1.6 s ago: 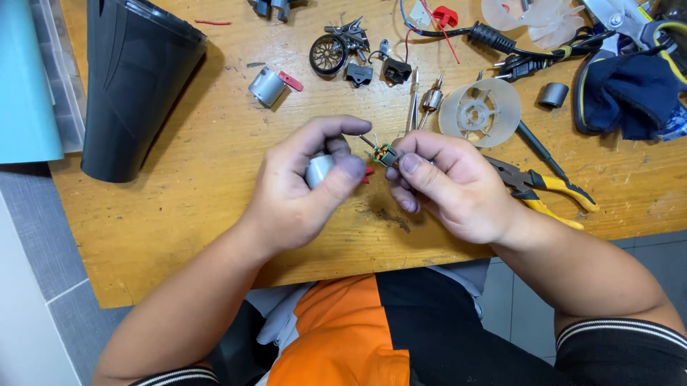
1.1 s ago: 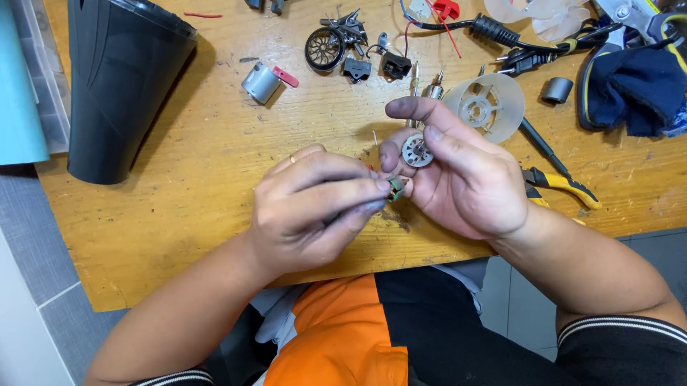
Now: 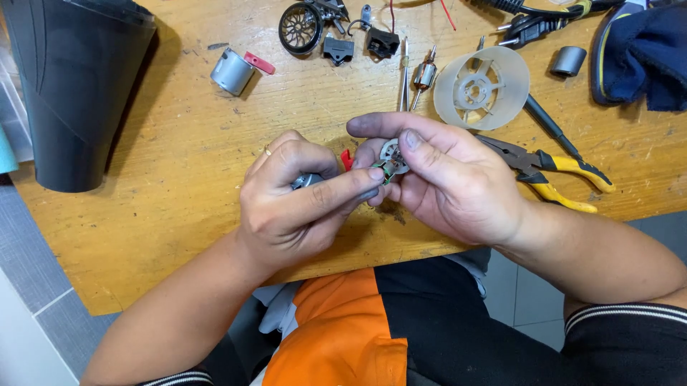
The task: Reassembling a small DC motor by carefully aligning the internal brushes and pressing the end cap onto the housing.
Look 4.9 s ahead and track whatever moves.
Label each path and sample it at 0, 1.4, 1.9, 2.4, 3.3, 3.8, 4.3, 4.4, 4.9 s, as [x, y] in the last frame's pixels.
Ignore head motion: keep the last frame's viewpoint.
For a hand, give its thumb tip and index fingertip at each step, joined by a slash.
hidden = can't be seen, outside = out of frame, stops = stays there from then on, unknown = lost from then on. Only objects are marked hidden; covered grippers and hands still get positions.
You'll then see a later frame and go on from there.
green and copper motor rotor: [383, 172] [382, 175] [384, 182] [386, 185] [373, 181] [376, 190] [376, 188] [376, 186] [375, 180]
white round motor end cap with brushes: [395, 157] [392, 159] [393, 163] [391, 169] [387, 180] stops
left hand: [371, 188]/[376, 174] [365, 192]/[372, 178] [346, 212]/[378, 189] [357, 209]/[376, 189] [356, 179]/[368, 171] [344, 201]/[376, 183] [339, 200]/[376, 181] [336, 200]/[377, 181] [356, 180]/[369, 171]
right hand: [404, 141]/[356, 128] [408, 137]/[354, 144] [412, 134]/[355, 157] [406, 144]/[356, 162] [390, 138]/[363, 196] [398, 136]/[347, 175] [392, 139]/[345, 178] stops

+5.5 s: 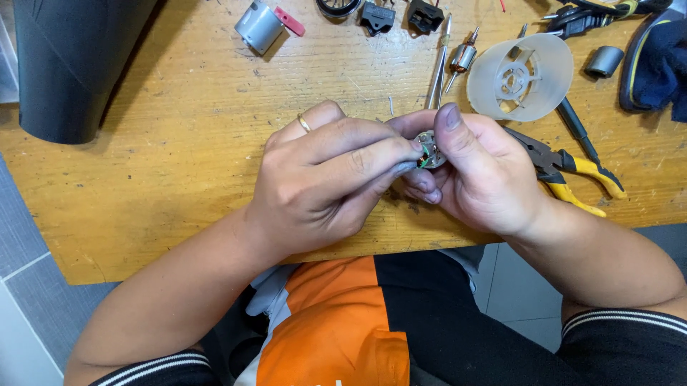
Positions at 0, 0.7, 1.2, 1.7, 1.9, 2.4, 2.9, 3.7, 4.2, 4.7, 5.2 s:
silver cylindrical motor housing: hidden [342, 180] [340, 126] [327, 98] stops
green and copper motor rotor: [422, 157] [397, 152] [467, 85] [463, 133] [447, 124] [491, 126] [462, 161] [492, 201] [461, 200] [458, 197] [438, 176]
white round motor end cap with brushes: [430, 150] hidden hidden hidden hidden [394, 121] [389, 133] [407, 179] [408, 196] [406, 197] [398, 181]
left hand: [399, 161]/[416, 150] [387, 156]/[398, 144] [356, 140]/[354, 97] [419, 175]/[416, 84] [419, 158]/[412, 76] [405, 153]/[393, 98] [400, 166]/[402, 110] [411, 208]/[419, 171] [413, 215]/[409, 194] [410, 214]/[410, 192] [404, 194]/[396, 179]
right hand: [446, 110]/[382, 142] [390, 166]/[390, 129] [475, 98]/[436, 78] [467, 153]/[426, 115] [452, 142]/[416, 106] [486, 141]/[474, 103] [453, 179]/[446, 136] [483, 211]/[475, 170] [464, 215]/[445, 173] [463, 211]/[444, 170] [440, 194]/[422, 156]

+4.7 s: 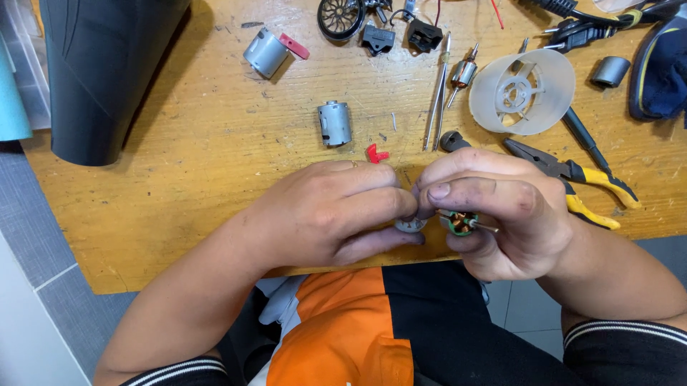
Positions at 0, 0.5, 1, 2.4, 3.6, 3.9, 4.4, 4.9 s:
green and copper motor rotor: [459, 221] [440, 199] [422, 196] [408, 176] [426, 170] [428, 165] [429, 174] [424, 175]
white round motor end cap with brushes: [410, 218] [402, 202] [396, 200] [391, 188] [404, 175] [404, 173] [405, 175] [404, 179]
left hand: [415, 234]/[414, 213] [408, 215]/[400, 200] [405, 212]/[397, 192] [403, 199]/[389, 170] [404, 195]/[404, 152] stops
right hand: [464, 234]/[446, 194] [442, 217]/[425, 179] [430, 213]/[410, 170] [411, 184]/[402, 150] [416, 187]/[428, 161] [418, 180]/[424, 153] [441, 177]/[427, 153] [431, 180]/[430, 160]

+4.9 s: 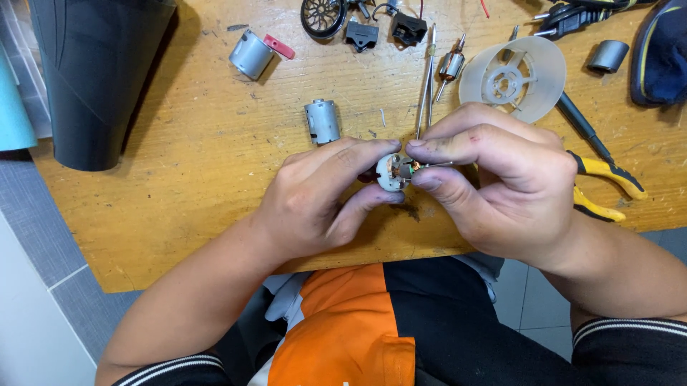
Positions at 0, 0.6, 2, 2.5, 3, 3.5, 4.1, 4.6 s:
green and copper motor rotor: [409, 168] [411, 157] [418, 140] [410, 147] [411, 157] [405, 170] stops
white round motor end cap with brushes: [391, 173] [389, 180] [384, 151] [382, 150] [390, 171] [392, 184] [392, 191] [390, 190]
left hand: [393, 189]/[392, 147] [407, 198]/[383, 147] [383, 167]/[386, 121] [378, 171]/[384, 122] [390, 194]/[379, 160] [390, 194]/[386, 178] [397, 201]/[387, 190] [395, 196]/[384, 185]
right hand: [415, 173]/[415, 152] [425, 151]/[398, 148] [420, 163]/[426, 120] [411, 164]/[417, 126] [412, 172]/[411, 143] [405, 186]/[403, 154] [407, 188]/[403, 156] [404, 190]/[404, 161]

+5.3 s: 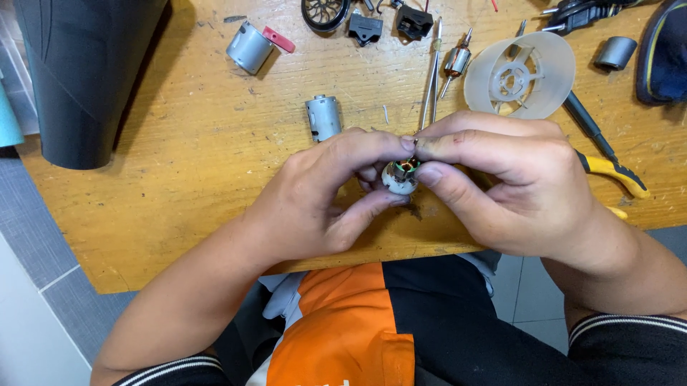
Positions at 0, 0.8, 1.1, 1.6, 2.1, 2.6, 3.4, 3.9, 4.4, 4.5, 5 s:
green and copper motor rotor: [405, 169] [403, 187] [409, 186] [409, 180] [405, 176] [415, 187] [409, 143] [414, 145] [422, 142] [424, 143] [420, 134]
white round motor end cap with brushes: [399, 181] [397, 212] [399, 211] [399, 205] [398, 203] [401, 205] [387, 149] [388, 152] [393, 161] [393, 160] [392, 140]
left hand: [398, 196]/[405, 151] [390, 220]/[412, 199] [392, 220]/[418, 198] [389, 213]/[419, 190] [391, 206]/[415, 189] [393, 219]/[416, 199] [386, 175]/[377, 119] [383, 173]/[386, 127] [388, 179]/[372, 133] [389, 179]/[373, 132] [375, 161]/[390, 112]
right hand: [421, 169]/[415, 159] [420, 233]/[420, 208] [419, 226]/[411, 202] [422, 213]/[414, 206] [418, 222]/[434, 165] [428, 189]/[402, 168] [416, 163]/[421, 131] [422, 166]/[427, 116] [429, 159]/[412, 128] [431, 158]/[413, 132] [423, 161]/[421, 115]

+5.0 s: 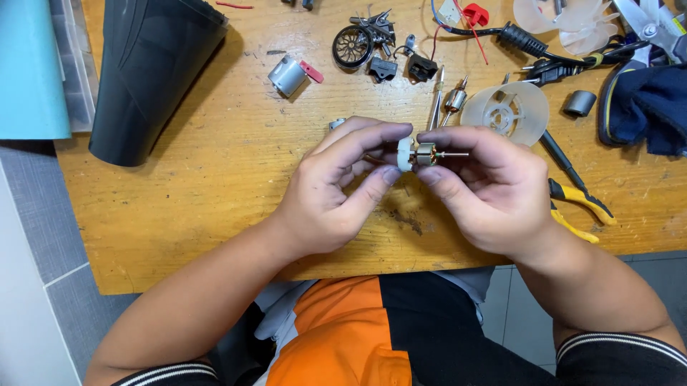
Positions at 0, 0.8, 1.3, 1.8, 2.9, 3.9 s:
green and copper motor rotor: [426, 153] [412, 141] [414, 151] [413, 155] [422, 176] [425, 185]
white round motor end cap with brushes: [406, 154] [401, 156] [403, 163] [403, 166] [402, 181] [405, 188]
left hand: [390, 171]/[405, 131] [380, 160]/[399, 138] [389, 172]/[410, 140] [391, 174]/[411, 147] [398, 199]/[411, 155] [404, 205]/[408, 167]
right hand: [429, 176]/[427, 138] [422, 181]/[443, 95] [410, 177]/[415, 138] [414, 173]/[413, 143] [426, 202]/[424, 180] [429, 203]/[446, 183]

